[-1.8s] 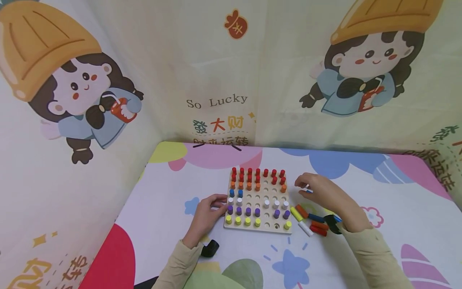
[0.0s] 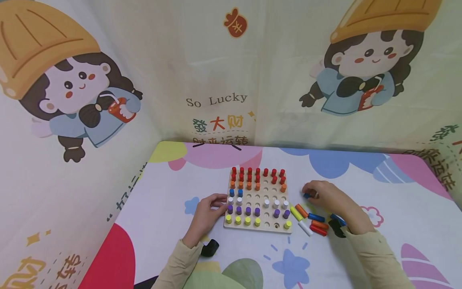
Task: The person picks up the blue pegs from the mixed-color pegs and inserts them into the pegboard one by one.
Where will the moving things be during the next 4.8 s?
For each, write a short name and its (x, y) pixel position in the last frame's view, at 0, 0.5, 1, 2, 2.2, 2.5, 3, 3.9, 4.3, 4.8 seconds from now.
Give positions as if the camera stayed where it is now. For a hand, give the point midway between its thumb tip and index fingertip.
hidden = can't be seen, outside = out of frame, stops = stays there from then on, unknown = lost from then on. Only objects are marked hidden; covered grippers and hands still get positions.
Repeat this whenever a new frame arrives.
blue wooden peg: (308, 195) (305, 193) (300, 189) (289, 182) (285, 183) (281, 182) (274, 182) (264, 185) (260, 187) (256, 188)
right hand: (306, 201) (304, 198) (299, 194) (286, 189) (283, 189) (279, 189) (273, 188) (264, 191) (260, 192) (255, 192)

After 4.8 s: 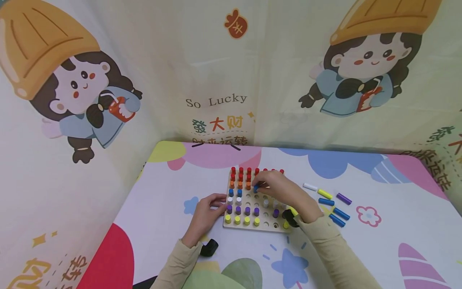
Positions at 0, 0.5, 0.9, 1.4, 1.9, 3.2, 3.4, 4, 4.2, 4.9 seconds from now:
blue wooden peg: (256, 188) (252, 189) (250, 190) (249, 192) stops
right hand: (255, 192) (251, 194) (249, 196) (247, 197) (246, 197) (257, 195) (263, 192) (281, 192) (287, 192) (302, 198)

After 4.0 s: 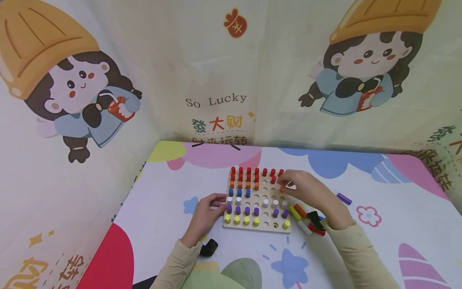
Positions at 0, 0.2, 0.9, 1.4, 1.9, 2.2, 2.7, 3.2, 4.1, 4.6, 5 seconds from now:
blue wooden peg: (326, 201) (326, 201) (326, 201) (326, 201) (326, 201) (325, 201) (324, 200) (322, 197) (316, 192) (311, 190) (305, 188)
right hand: (281, 191) (286, 192) (302, 198) (311, 201) (317, 203) (321, 204) (322, 204) (320, 203) (314, 198) (309, 196) (304, 194)

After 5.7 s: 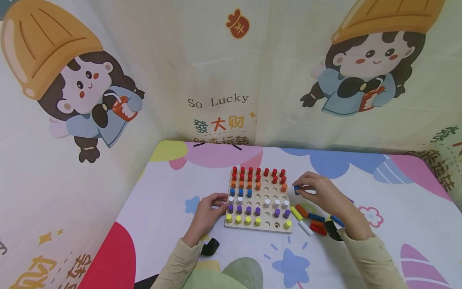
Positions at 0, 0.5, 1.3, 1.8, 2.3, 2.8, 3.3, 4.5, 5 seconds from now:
blue wooden peg: (297, 188) (291, 188) (280, 188) (275, 189) (269, 190) (265, 191) (261, 192) stops
right hand: (298, 194) (293, 192) (281, 192) (275, 192) (269, 193) (264, 194) (260, 195) stops

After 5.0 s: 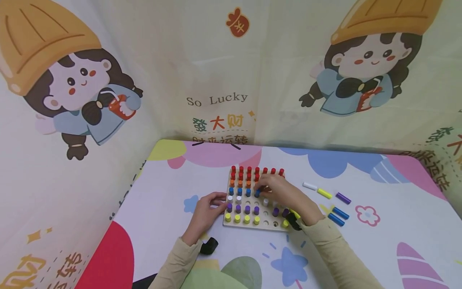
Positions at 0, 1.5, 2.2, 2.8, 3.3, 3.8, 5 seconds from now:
right hand: (257, 197) (271, 197) (286, 202) (297, 206) (303, 210) (309, 216) (311, 216)

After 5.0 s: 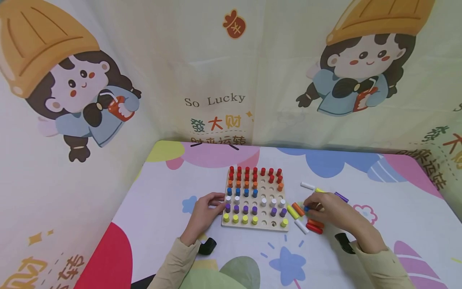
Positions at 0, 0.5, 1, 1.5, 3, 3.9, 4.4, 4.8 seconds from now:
blue wooden peg: (308, 209) (303, 203) (299, 199) (297, 196) (283, 192) (274, 191) (271, 192) (269, 192)
right hand: (307, 215) (304, 209) (300, 206) (296, 203) (283, 197) (274, 196) (271, 197) (270, 197)

